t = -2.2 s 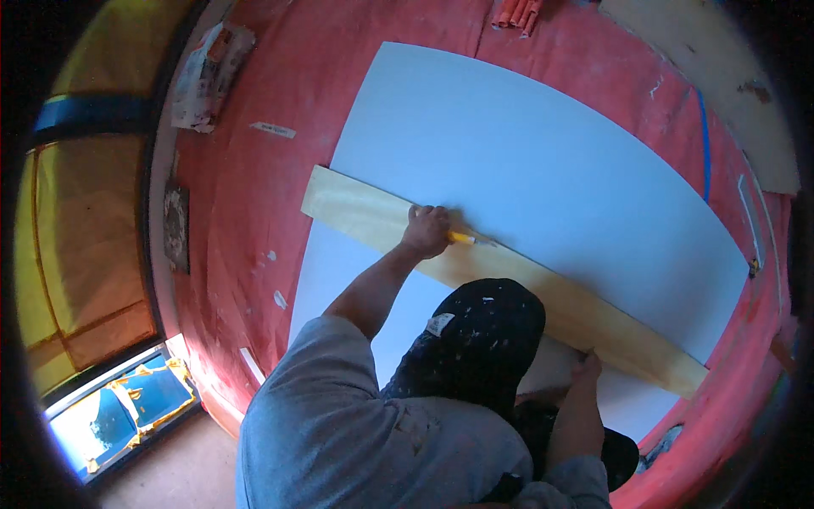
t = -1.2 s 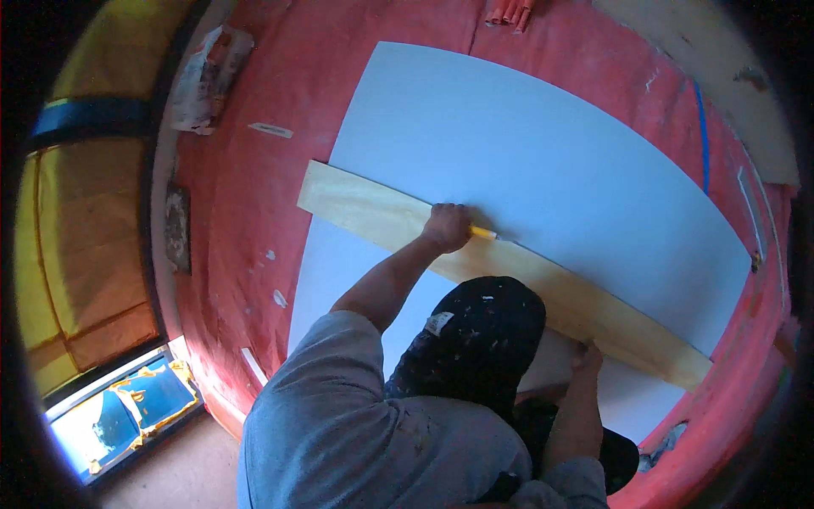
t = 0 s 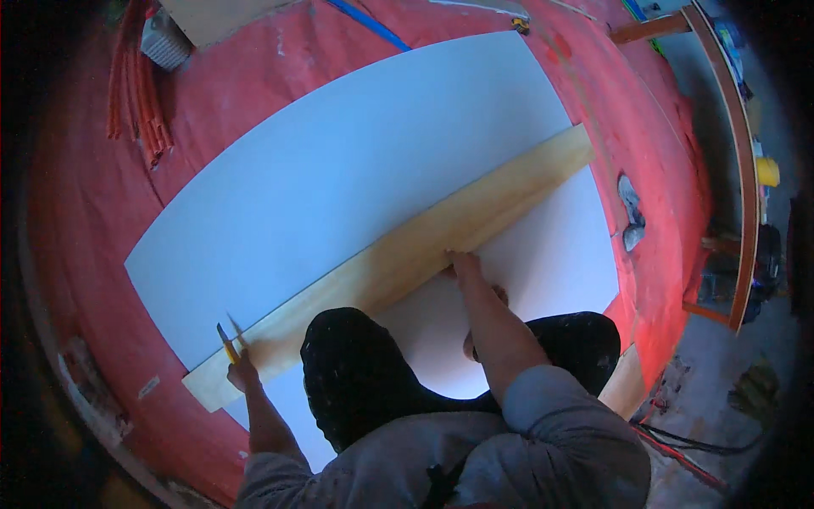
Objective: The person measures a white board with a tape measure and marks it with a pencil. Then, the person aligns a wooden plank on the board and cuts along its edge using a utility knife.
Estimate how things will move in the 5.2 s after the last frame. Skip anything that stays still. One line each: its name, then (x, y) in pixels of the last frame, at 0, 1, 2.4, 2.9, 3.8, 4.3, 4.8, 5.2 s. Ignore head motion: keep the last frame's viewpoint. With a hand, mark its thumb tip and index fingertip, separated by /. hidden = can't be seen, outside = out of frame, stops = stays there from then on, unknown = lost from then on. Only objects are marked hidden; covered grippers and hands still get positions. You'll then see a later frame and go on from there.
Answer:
long wooden plank: (388, 267) (387, 267) (365, 275) (350, 286) (396, 258) (418, 242) (446, 225) (463, 217)
yellow utility knife: (230, 349) (230, 348) (244, 341) (242, 341) (227, 348) (368, 248) (355, 256) (404, 210)
left hand: (243, 346)/(241, 361) (245, 346)/(241, 363) (256, 343)/(246, 358) (254, 340)/(247, 358) (242, 344)/(238, 360) (372, 259)/(355, 255) (364, 266)/(349, 249) (413, 215)/(398, 214)
right hand: (447, 246)/(450, 243) (456, 242)/(455, 240) (464, 248)/(459, 248) (471, 235)/(466, 237) (458, 242)/(477, 216) (455, 241)/(468, 211) (510, 189)/(538, 162) (506, 194)/(538, 169)

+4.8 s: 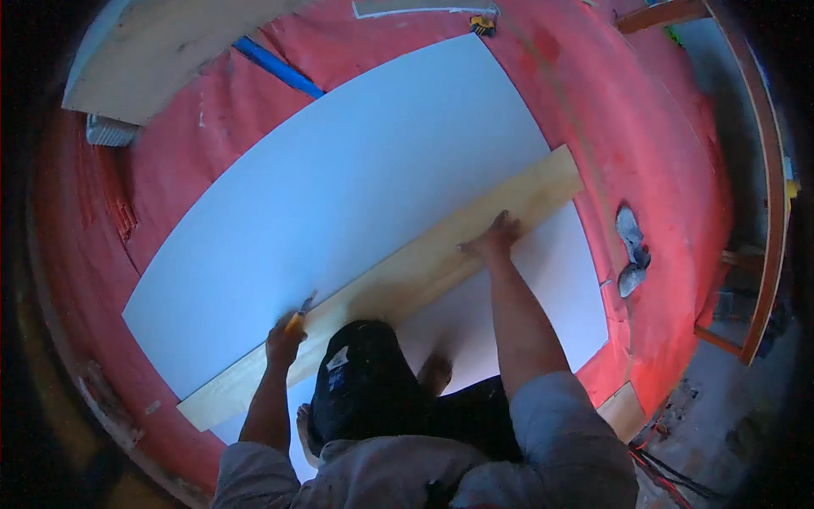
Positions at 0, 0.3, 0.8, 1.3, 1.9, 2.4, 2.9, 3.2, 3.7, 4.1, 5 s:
long wooden plank: (384, 290) (400, 284) (415, 277) (418, 278) (414, 282) (411, 282) (413, 282) (417, 275) (442, 257) stops
yellow utility knife: (298, 319) (333, 281) (427, 182) (427, 182) (425, 183) (426, 182) (426, 183) (424, 183) (504, 159) (533, 157) (471, 198)
left hand: (305, 330)/(293, 311) (341, 288)/(329, 285) (433, 200)/(420, 201) (430, 197)/(421, 200) (429, 199)/(420, 200) (427, 196)/(421, 199) (426, 197)/(421, 199) (427, 198)/(418, 200) (497, 166)/(493, 157) (529, 161)/(524, 155) (458, 211)/(452, 208)
right hand: (461, 244)/(501, 207) (456, 251)/(502, 215) (483, 213)/(525, 210) (536, 166)/(582, 186) (553, 164)/(584, 179) (547, 156)/(578, 172) (546, 155)/(582, 177) (524, 181)/(555, 181) (503, 199)/(525, 196) unknown

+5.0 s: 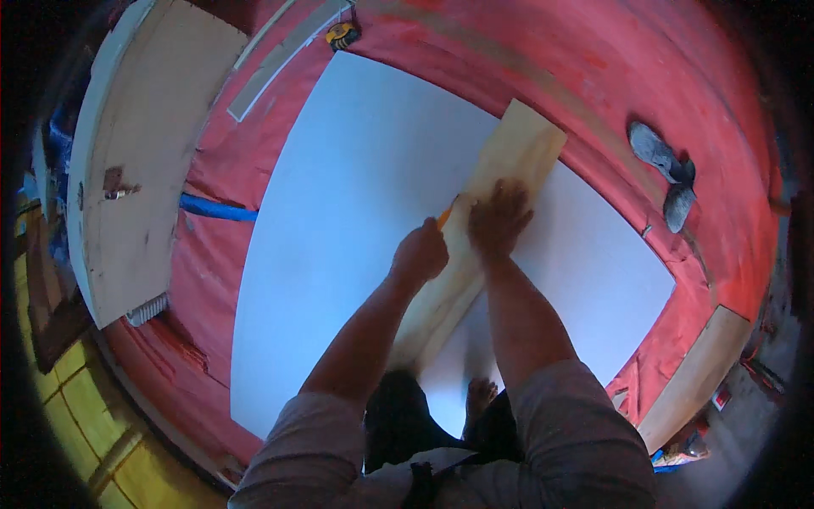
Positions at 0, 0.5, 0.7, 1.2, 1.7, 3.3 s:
long wooden plank: (445, 290) (441, 284) (442, 284) (454, 282) (443, 295) (427, 331)
yellow utility knife: (444, 218) (397, 275) (461, 162) (486, 140) (441, 224) (415, 311)
left hand: (436, 240)/(430, 238) (392, 289)/(387, 283) (456, 178)/(448, 174) (484, 147)/(476, 146) (434, 238)/(427, 235) (415, 324)/(409, 324)
right hand: (478, 200)/(502, 178) (478, 200)/(503, 179) (478, 201)/(503, 180) (479, 200)/(503, 181) (478, 200)/(503, 179) (455, 258)/(477, 234)

